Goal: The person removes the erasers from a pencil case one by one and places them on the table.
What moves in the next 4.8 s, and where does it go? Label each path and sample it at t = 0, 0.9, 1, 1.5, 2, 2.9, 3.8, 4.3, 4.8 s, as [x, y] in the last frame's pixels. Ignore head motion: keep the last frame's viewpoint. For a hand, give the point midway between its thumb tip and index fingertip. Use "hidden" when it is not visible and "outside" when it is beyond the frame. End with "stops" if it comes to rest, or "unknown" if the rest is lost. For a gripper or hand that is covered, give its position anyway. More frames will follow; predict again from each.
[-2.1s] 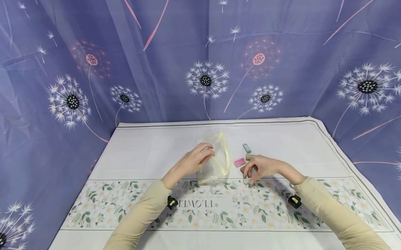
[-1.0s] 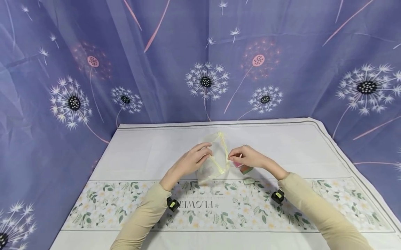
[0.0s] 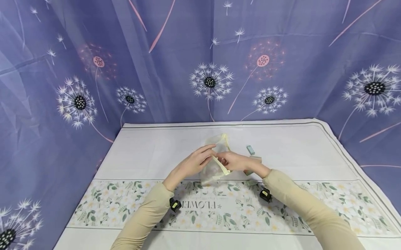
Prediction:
cream eraser: hidden hidden hidden hidden [222, 163] [228, 163] [234, 163] [238, 165] [242, 167]
right hand: [220, 161] [219, 162] [220, 164] [222, 166] [224, 165] [230, 164] [235, 165] [240, 167] [244, 169]

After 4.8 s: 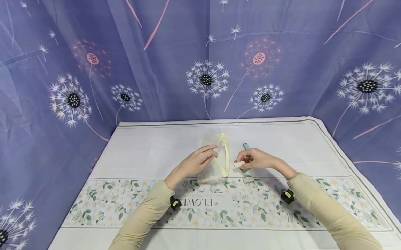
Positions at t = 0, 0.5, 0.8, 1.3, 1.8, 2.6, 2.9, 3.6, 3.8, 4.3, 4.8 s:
cream eraser: [239, 165] [244, 167] [249, 171] [254, 177] [260, 179] stops
right hand: [241, 166] [247, 170] [252, 173] [256, 178] [263, 180] [247, 164] [234, 161] [223, 170] [221, 170] [216, 168] unknown

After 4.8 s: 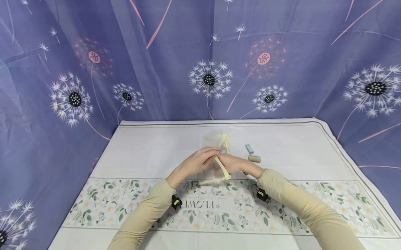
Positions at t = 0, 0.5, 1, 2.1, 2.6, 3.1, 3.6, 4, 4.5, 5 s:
pale pink eraser: hidden hidden hidden [228, 162] [232, 160] [237, 158] [242, 156] [249, 152] [257, 151] [264, 152]

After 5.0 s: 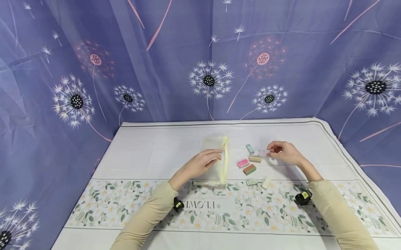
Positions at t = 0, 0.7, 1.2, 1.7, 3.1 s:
right hand: [270, 152] [274, 154] [269, 148] [256, 147] [221, 162]

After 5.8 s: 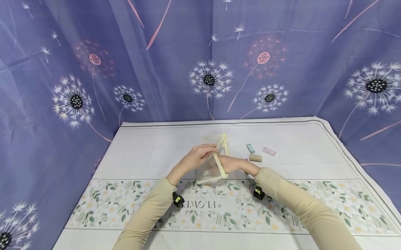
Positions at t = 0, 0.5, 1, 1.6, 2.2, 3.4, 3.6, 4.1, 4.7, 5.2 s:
white eraser: hidden hidden hidden [222, 163] [228, 159] [244, 158] [246, 159] [251, 159] [261, 162] [266, 166]

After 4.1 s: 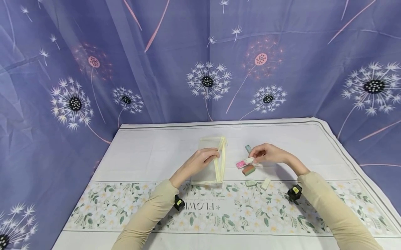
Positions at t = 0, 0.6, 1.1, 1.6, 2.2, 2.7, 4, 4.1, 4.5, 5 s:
white eraser: [249, 160] [259, 163] [264, 167] [266, 167] [266, 167] [266, 167] hidden hidden hidden hidden
right hand: [254, 161] [266, 163] [270, 166] [271, 167] [262, 159] [249, 156] [223, 160] [222, 160] [219, 161] [219, 162]

